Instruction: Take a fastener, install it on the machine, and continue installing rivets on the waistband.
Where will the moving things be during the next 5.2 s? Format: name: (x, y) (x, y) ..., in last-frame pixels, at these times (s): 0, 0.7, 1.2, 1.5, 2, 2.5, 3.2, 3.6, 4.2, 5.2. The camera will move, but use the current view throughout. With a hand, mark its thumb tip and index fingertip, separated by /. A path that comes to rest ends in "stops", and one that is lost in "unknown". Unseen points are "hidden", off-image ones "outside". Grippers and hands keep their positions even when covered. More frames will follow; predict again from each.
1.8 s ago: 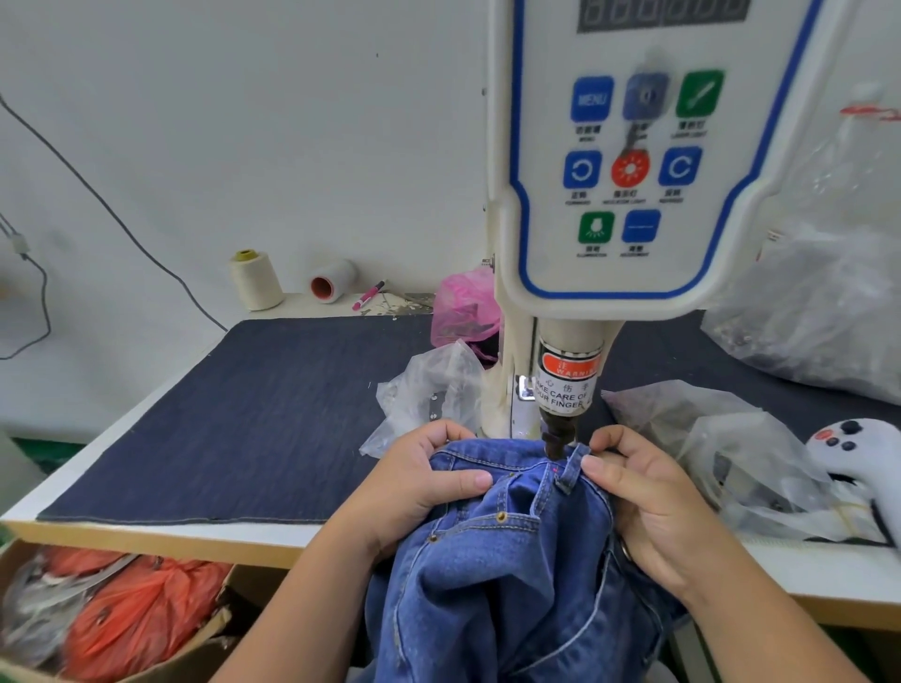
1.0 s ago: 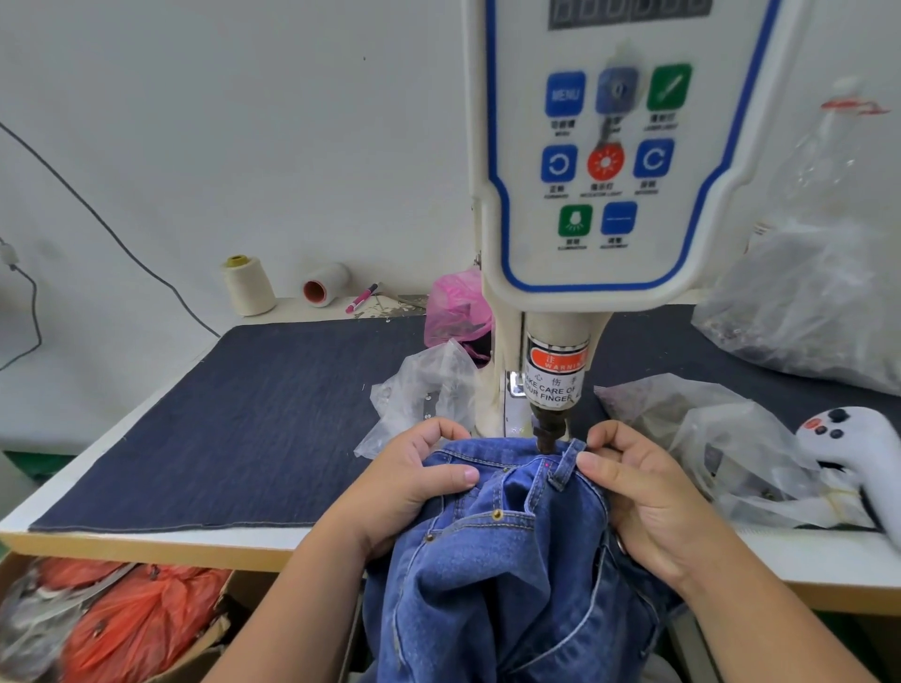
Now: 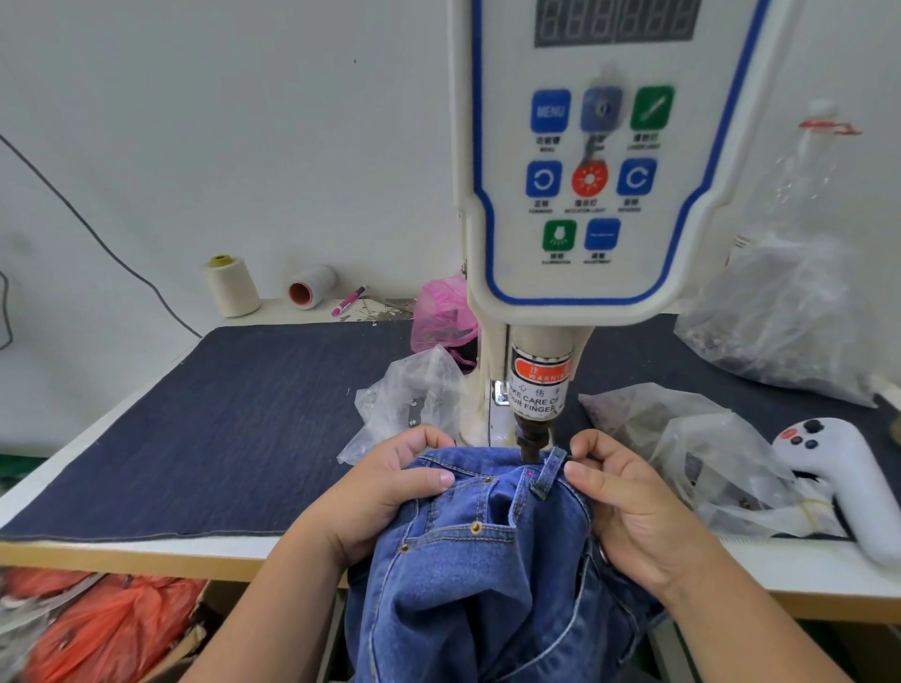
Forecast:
right hand: (561, 475)/(574, 459) (560, 493)/(579, 465) (553, 493)/(581, 468) (561, 490)/(578, 466) (563, 486)/(577, 461) stops

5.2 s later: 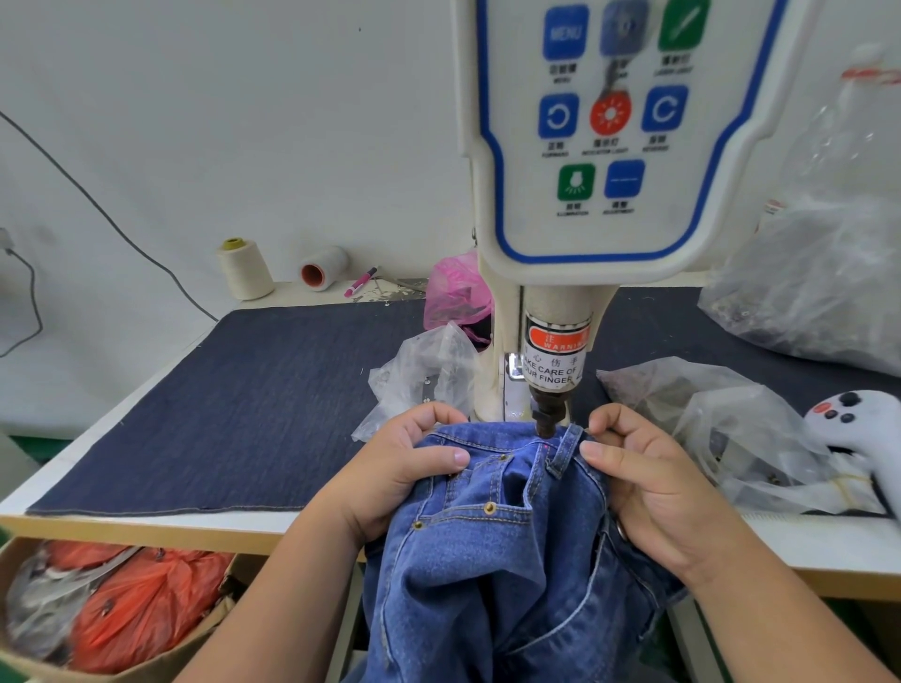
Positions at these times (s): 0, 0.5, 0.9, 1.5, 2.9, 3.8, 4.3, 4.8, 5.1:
blue denim jeans: (510, 558) (510, 559) (510, 559) (502, 576) (340, 652) (396, 581) (202, 425) (313, 454) (301, 421)
left hand: (472, 466)/(469, 435) (470, 468)/(470, 437) (471, 467)/(468, 436) (468, 463)/(467, 437) (300, 573)/(147, 547) outside/(360, 467) (108, 345)/(116, 335) (296, 310)/(312, 302) (296, 254)/(307, 246)
right hand: (581, 457)/(592, 434) (581, 457)/(592, 434) (580, 456)/(591, 431) (583, 466)/(596, 444) (513, 661)/(495, 501) (415, 502)/(391, 463) (408, 534)/(399, 462) (553, 544)/(549, 523) (658, 519)/(659, 497)

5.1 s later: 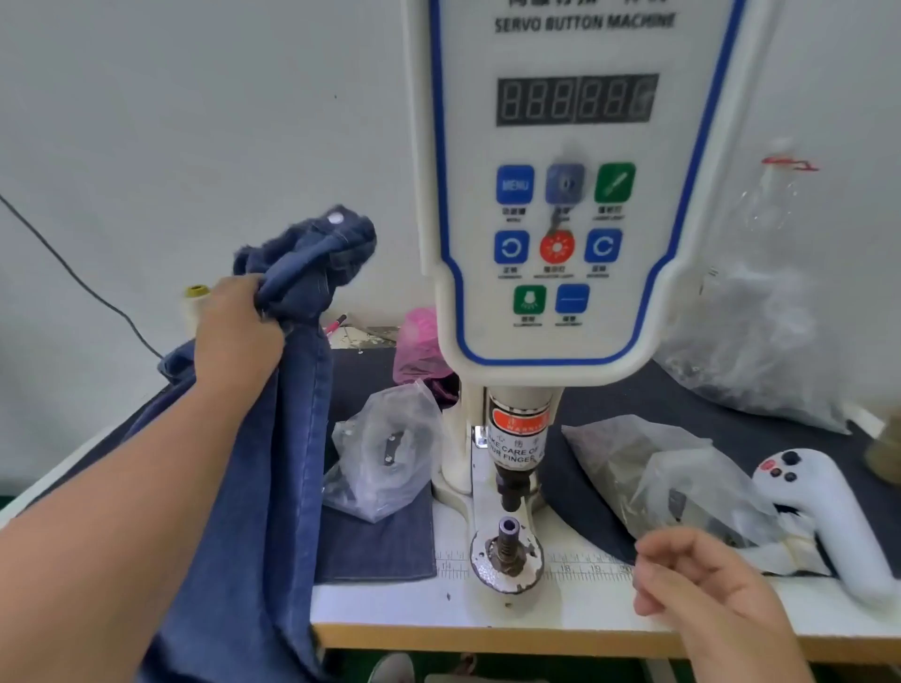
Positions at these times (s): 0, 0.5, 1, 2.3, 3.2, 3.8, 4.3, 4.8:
blue denim jeans: (260, 486) (214, 521) stops
left hand: (263, 312)/(274, 304) (391, 440)/(403, 438) (384, 442)/(388, 440) (502, 516)/(510, 540) (446, 482)/(458, 484) (390, 471)/(391, 458) stops
right hand: (623, 588)/(622, 568) (597, 516)/(591, 511) (582, 524)/(573, 523) (584, 526)/(577, 525) (612, 523)/(600, 520) (665, 516)/(671, 546) (679, 510)/(672, 517) (501, 516)/(498, 527)

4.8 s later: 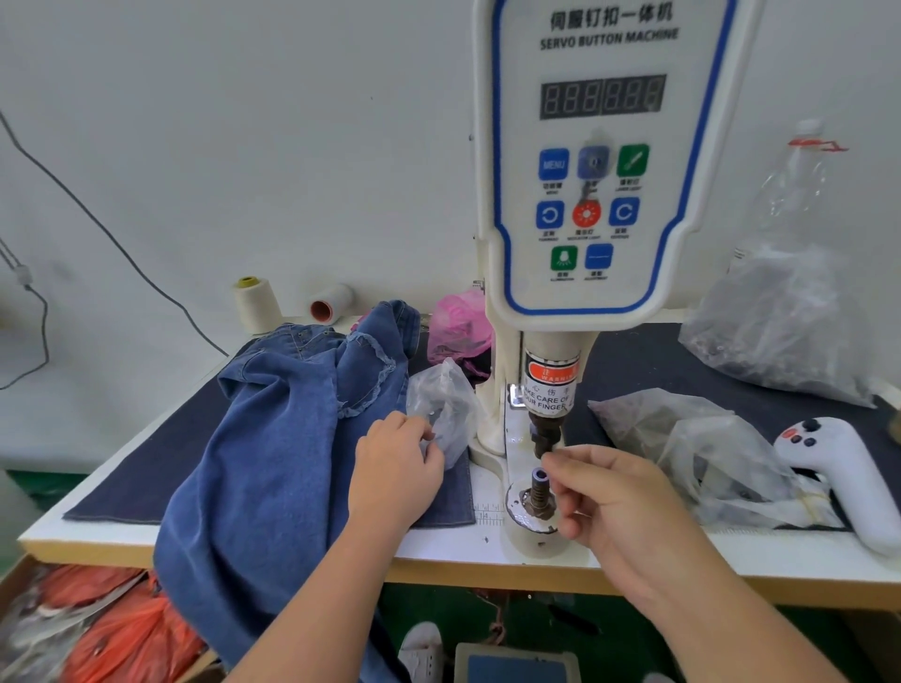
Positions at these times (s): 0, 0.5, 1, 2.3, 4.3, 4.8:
blue denim jeans: (282, 479) (282, 479) (282, 479) (282, 479) (462, 589) (556, 680)
left hand: (430, 436)/(429, 432) (431, 436)/(430, 431) (431, 436)/(430, 431) (428, 434)/(433, 427) outside/(446, 650) outside/(482, 605)
right hand: (534, 465)/(533, 472) (537, 471)/(535, 470) (534, 474)/(533, 465) (554, 511)/(524, 464) (492, 592)/(477, 583) outside

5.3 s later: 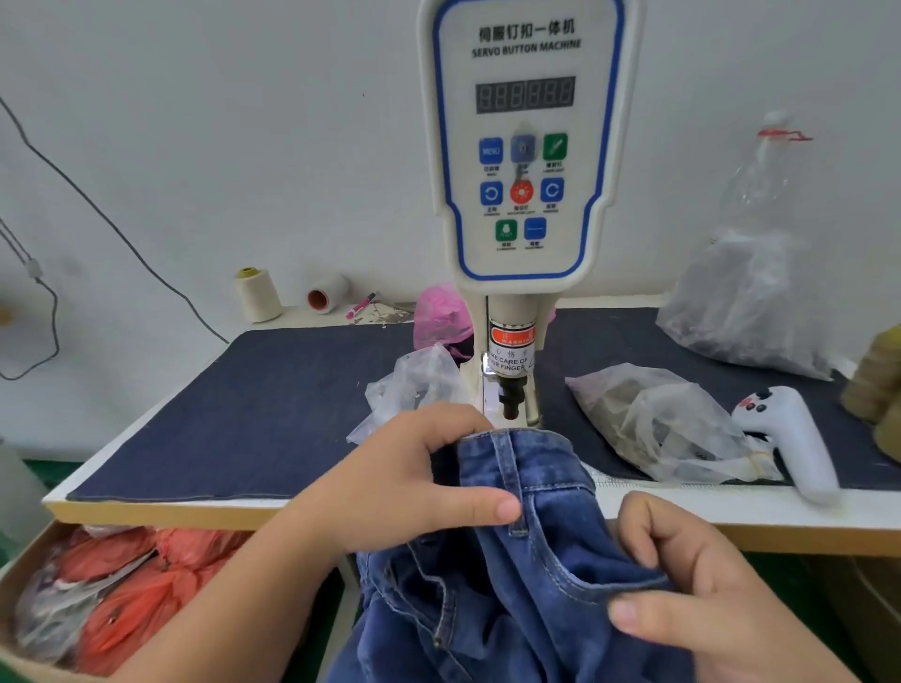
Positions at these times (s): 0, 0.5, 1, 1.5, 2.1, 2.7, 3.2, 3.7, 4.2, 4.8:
blue denim jeans: (507, 577) (479, 581) (454, 561) (464, 584) (486, 543) stops
left hand: (519, 502)/(507, 461) (489, 486)/(466, 479) (439, 449)/(422, 440) (434, 466)/(442, 448) (487, 435)/(460, 449) (491, 433)/(483, 458) stops
right hand: (619, 634)/(654, 575) (548, 601)/(520, 446) (528, 572)/(522, 532) (522, 549)/(535, 563) (527, 428)/(550, 464) (531, 432)/(546, 464) (532, 432)/(541, 464) (538, 436)/(561, 462) (539, 436)/(551, 466) (537, 431)/(541, 464)

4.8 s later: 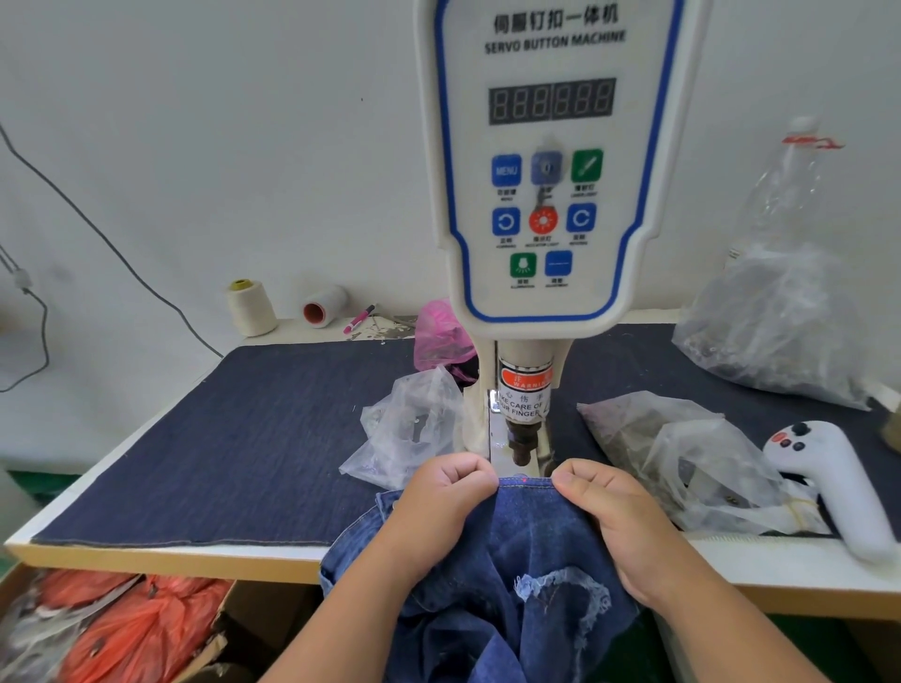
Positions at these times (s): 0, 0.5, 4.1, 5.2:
blue denim jeans: (493, 591) (493, 597) (257, 385) (300, 449)
left hand: (495, 481)/(488, 504) (492, 486)/(489, 506) (229, 230)/(221, 205) (442, 444)/(432, 449)
right hand: (550, 477)/(555, 513) (547, 473)/(545, 510) (536, 551)/(535, 519) (670, 479)/(670, 488)

